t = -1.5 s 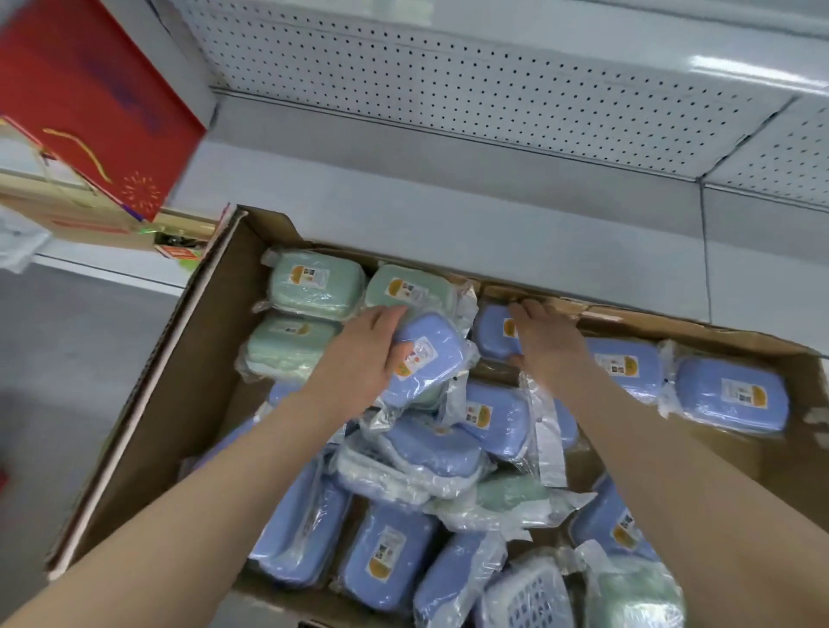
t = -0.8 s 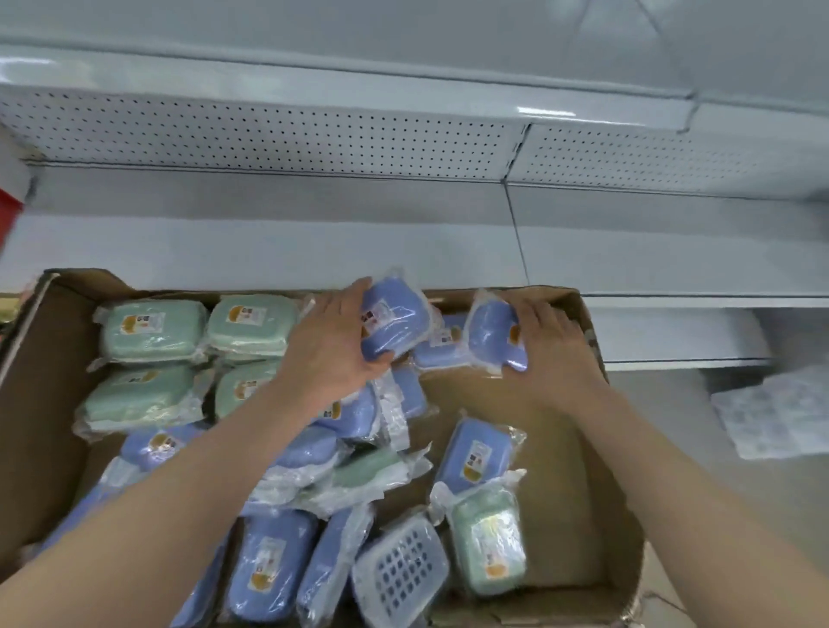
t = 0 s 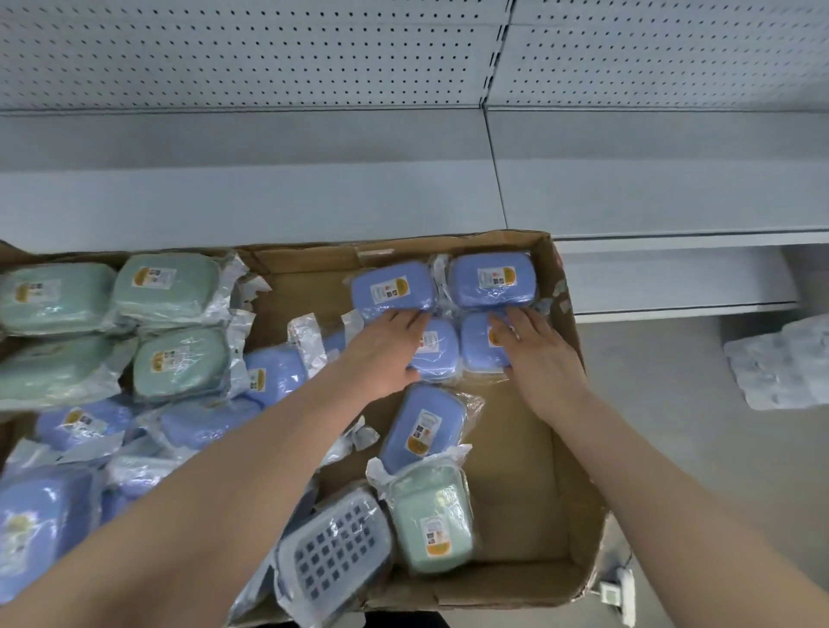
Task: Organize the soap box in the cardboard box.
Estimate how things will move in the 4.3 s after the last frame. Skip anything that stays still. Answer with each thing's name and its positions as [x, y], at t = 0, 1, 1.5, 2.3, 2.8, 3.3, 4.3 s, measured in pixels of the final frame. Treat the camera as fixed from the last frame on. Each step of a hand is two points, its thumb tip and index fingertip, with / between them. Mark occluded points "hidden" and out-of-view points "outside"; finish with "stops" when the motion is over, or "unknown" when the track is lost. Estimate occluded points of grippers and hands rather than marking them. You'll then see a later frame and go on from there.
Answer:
blue soap box: [427, 347] [409, 350] stops
blue soap box: [269, 375] [250, 370] [457, 326] [504, 268] [492, 274] [503, 272] [503, 272]
blue soap box: [205, 422] [221, 429] [237, 422] [409, 282] [406, 278] [394, 273] [394, 273]
blue soap box: [337, 344] [337, 344] [337, 344] [337, 344] [337, 344] [325, 366] [301, 374]
blue soap box: [424, 429] [424, 429] [424, 429] [424, 429] [424, 429] [416, 431] [413, 455]
left hand: [419, 366]/[429, 304] [192, 470]/[220, 392] [189, 474]/[253, 387] [398, 308]/[397, 243] [385, 318]/[382, 254] [334, 403]/[319, 337] [294, 412]/[275, 344]
right hand: [524, 383]/[505, 333] [269, 403]/[253, 334] [471, 364]/[483, 292] [523, 299]/[511, 237] [513, 308]/[495, 241] [422, 425]/[434, 408] [444, 449]/[420, 401]

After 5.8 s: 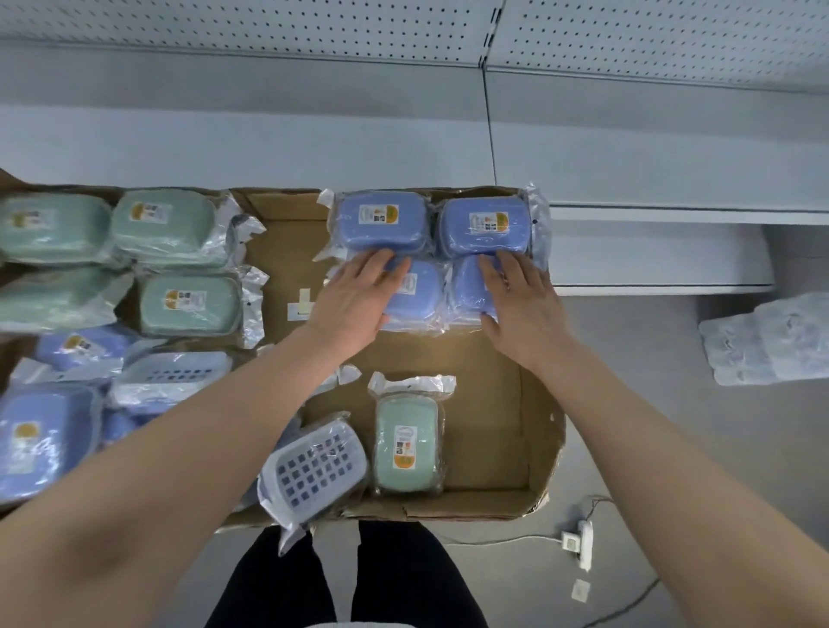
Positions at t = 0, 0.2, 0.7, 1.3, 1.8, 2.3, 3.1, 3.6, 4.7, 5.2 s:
blue soap box: [407, 290] [400, 293] [390, 295] stops
green soap box: [407, 443] [407, 443] [393, 439] [328, 341] [216, 291] [158, 296] [191, 299] [191, 299] [208, 307] [27, 300]
green soap box: [305, 376] [305, 376] [305, 376] [304, 394] [238, 393] [238, 393] [238, 393] [238, 393] [303, 405] [164, 315]
left hand: [381, 322]/[400, 261] [369, 328]/[385, 264] [234, 394]/[233, 370] [288, 411]/[279, 375] [97, 336]/[96, 299] [87, 352]/[47, 318] [53, 319]/[63, 273] [88, 359]/[98, 325] [220, 345]/[197, 274] [11, 337]/[0, 262]
right hand: [488, 318]/[489, 262] [483, 326]/[479, 268] [367, 434]/[407, 387] [323, 372]/[355, 293] [214, 315]/[241, 241] [186, 331]/[164, 270] [120, 398]/[124, 338] [249, 364]/[214, 325] [290, 425]/[326, 370] [175, 352]/[185, 281]

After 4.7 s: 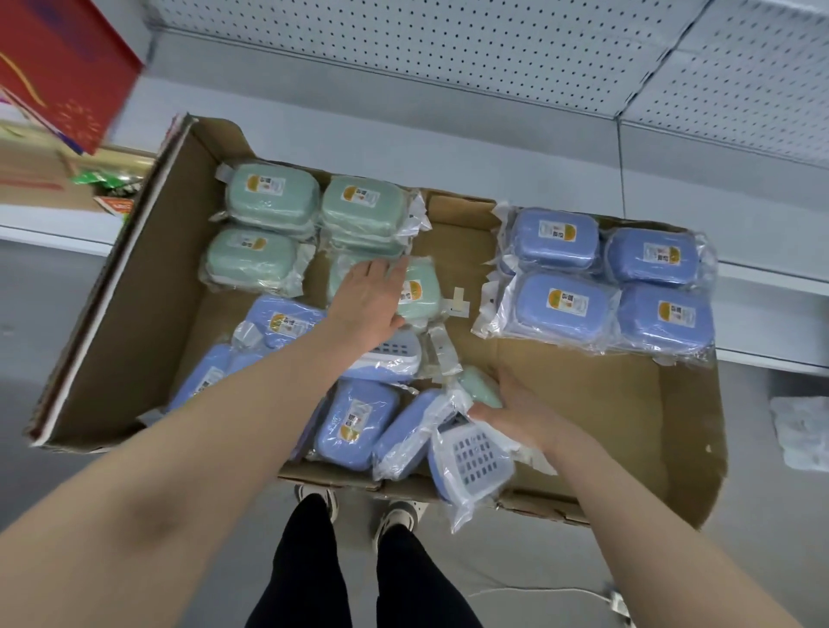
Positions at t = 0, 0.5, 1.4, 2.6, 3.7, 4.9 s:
green soap box: [399, 287] [260, 253] [247, 245] stops
green soap box: [483, 391] [394, 285] [336, 261] [345, 265] stops
blue soap box with white slotted base: [386, 354] [386, 354] [386, 354] [386, 351] [441, 340] [630, 387]
blue soap box: [246, 387] [246, 387] [246, 387] [277, 345] [334, 337] [527, 378]
left hand: [403, 323]/[401, 256] [245, 282]/[250, 217] [241, 275]/[261, 232] [292, 378]/[255, 317] [353, 371]/[313, 306] [511, 410]/[526, 361]
right hand: [465, 408]/[487, 365] [385, 320]/[403, 259] [364, 293]/[369, 251] [397, 379]/[401, 316] [462, 377]/[465, 310] [632, 424]/[622, 375]

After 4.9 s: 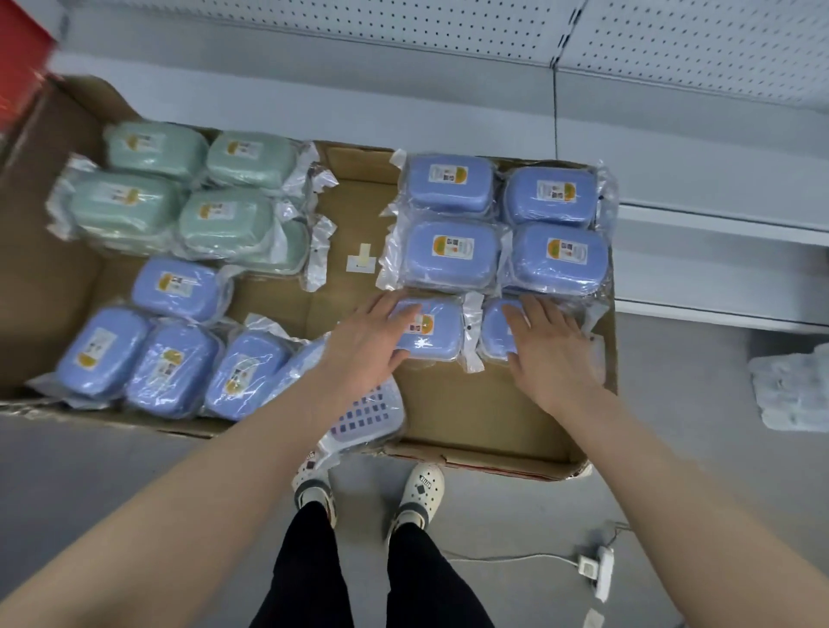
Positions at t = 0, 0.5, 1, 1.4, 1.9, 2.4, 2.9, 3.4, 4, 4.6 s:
blue soap box with white slotted base: [365, 413] [359, 412] [514, 306] [529, 367] [527, 363] [531, 324] [548, 331] stops
blue soap box: [301, 370] [303, 376] [368, 312] [425, 326] [438, 324] [436, 325] [424, 325] stops
blue soap box: [246, 375] [246, 375] [246, 375] [246, 375] [246, 375] [246, 375] [246, 375] [280, 326] [572, 207] [558, 198]
blue soap box: [172, 368] [172, 368] [172, 368] [172, 368] [172, 368] [172, 368] [167, 365] [180, 354] [453, 231] [461, 235]
left hand: [399, 358]/[413, 308] [292, 399]/[287, 361] [345, 314]/[338, 284] [402, 372]/[424, 309] [421, 358]/[455, 305] [417, 354]/[431, 299] [186, 373]/[159, 319] [191, 374]/[178, 319] [430, 257]/[474, 194] [445, 251]/[487, 204]
right hand: [525, 367]/[515, 319] [359, 409]/[349, 354] [560, 334]/[548, 293] [524, 403]/[533, 344] [535, 406]/[528, 336] [529, 361]/[534, 291] [300, 366]/[240, 324] [309, 344]/[295, 281] [566, 242]/[617, 185] [553, 226]/[576, 169]

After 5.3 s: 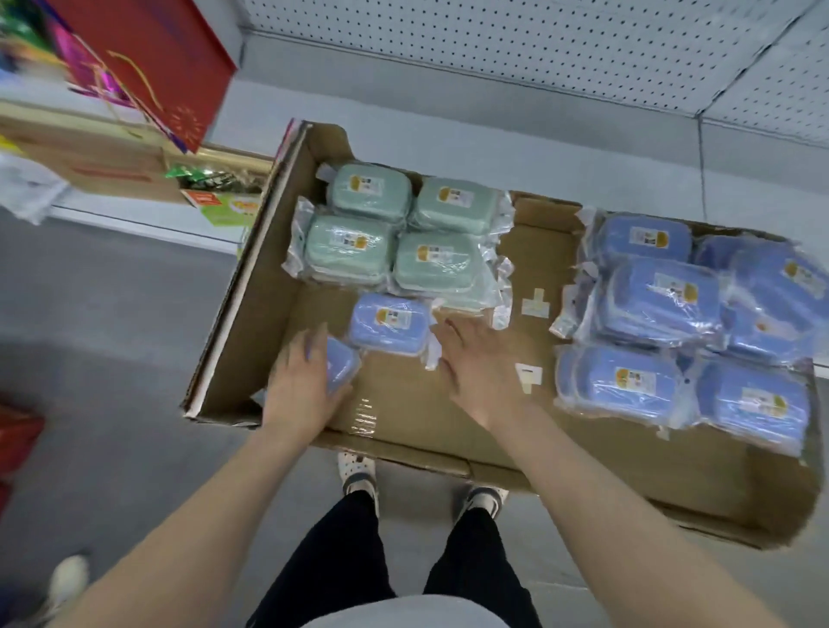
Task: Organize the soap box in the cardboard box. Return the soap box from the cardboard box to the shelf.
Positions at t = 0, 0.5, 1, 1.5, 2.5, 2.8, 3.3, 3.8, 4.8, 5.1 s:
green soap box: [348, 246] [348, 246] [348, 246] [348, 246] [349, 248] [361, 282] [360, 335] [430, 303] outside outside
green soap box: [437, 260] [437, 260] [437, 260] [437, 260] [432, 261] [454, 298] [455, 363] [548, 308] outside outside
blue soap box: [391, 324] [405, 346] [685, 351] [758, 368] [767, 376] stops
blue soap box: [321, 366] [326, 367] [561, 362] [656, 368] stops
left hand: [346, 387]/[320, 335] [333, 397]/[314, 334] [543, 394]/[581, 321] [642, 385]/[687, 344] [349, 280]/[358, 221] [366, 317]/[366, 253] [367, 371]/[372, 304] [443, 347]/[426, 264] outside outside
right hand: [453, 368]/[442, 328] [405, 371]/[418, 318] [682, 400]/[723, 332] [789, 414]/[759, 356] [423, 286]/[434, 237] [446, 330]/[470, 274] [437, 397]/[465, 338] [532, 345]/[577, 270] outside outside

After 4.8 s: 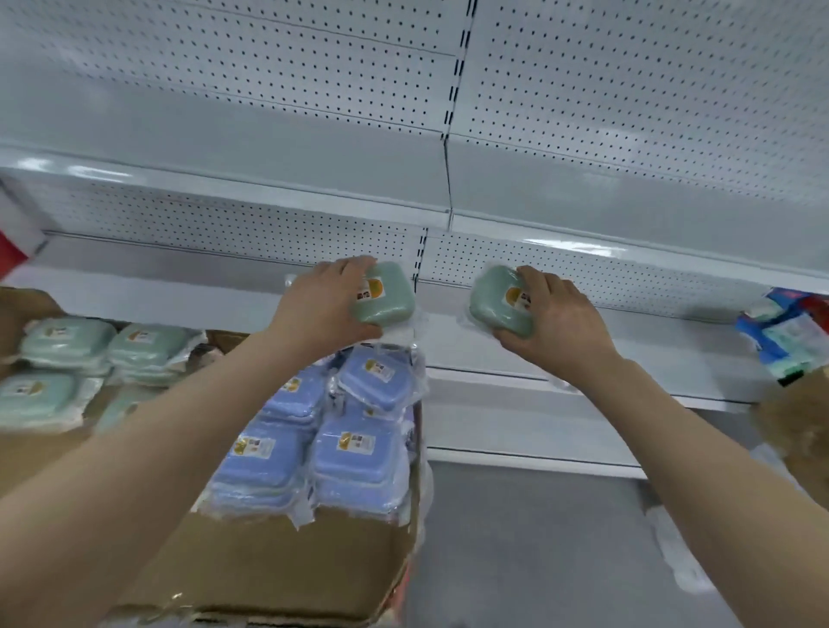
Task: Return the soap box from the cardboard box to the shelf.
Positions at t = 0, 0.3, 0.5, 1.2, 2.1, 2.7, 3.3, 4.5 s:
green soap box: [377, 294] [404, 251] [393, 201] [364, 124] [356, 120] [347, 116] [347, 116] hidden
green soap box: [505, 299] [514, 245] [498, 204] [429, 124] [401, 120] [407, 124] [407, 124] hidden
left hand: [380, 333]/[369, 259] [415, 286]/[398, 222] [405, 235]/[385, 170] [365, 140]/[360, 102] [341, 130]/[359, 108] [349, 153]/[350, 131] [280, 313]/[277, 296] [29, 432]/[40, 381]
right hand: [498, 336]/[521, 278] [518, 278]/[524, 225] [500, 233]/[508, 182] [430, 137]/[431, 108] [403, 127]/[399, 120] [414, 152]/[412, 130] [364, 298]/[357, 272] [120, 445]/[137, 387]

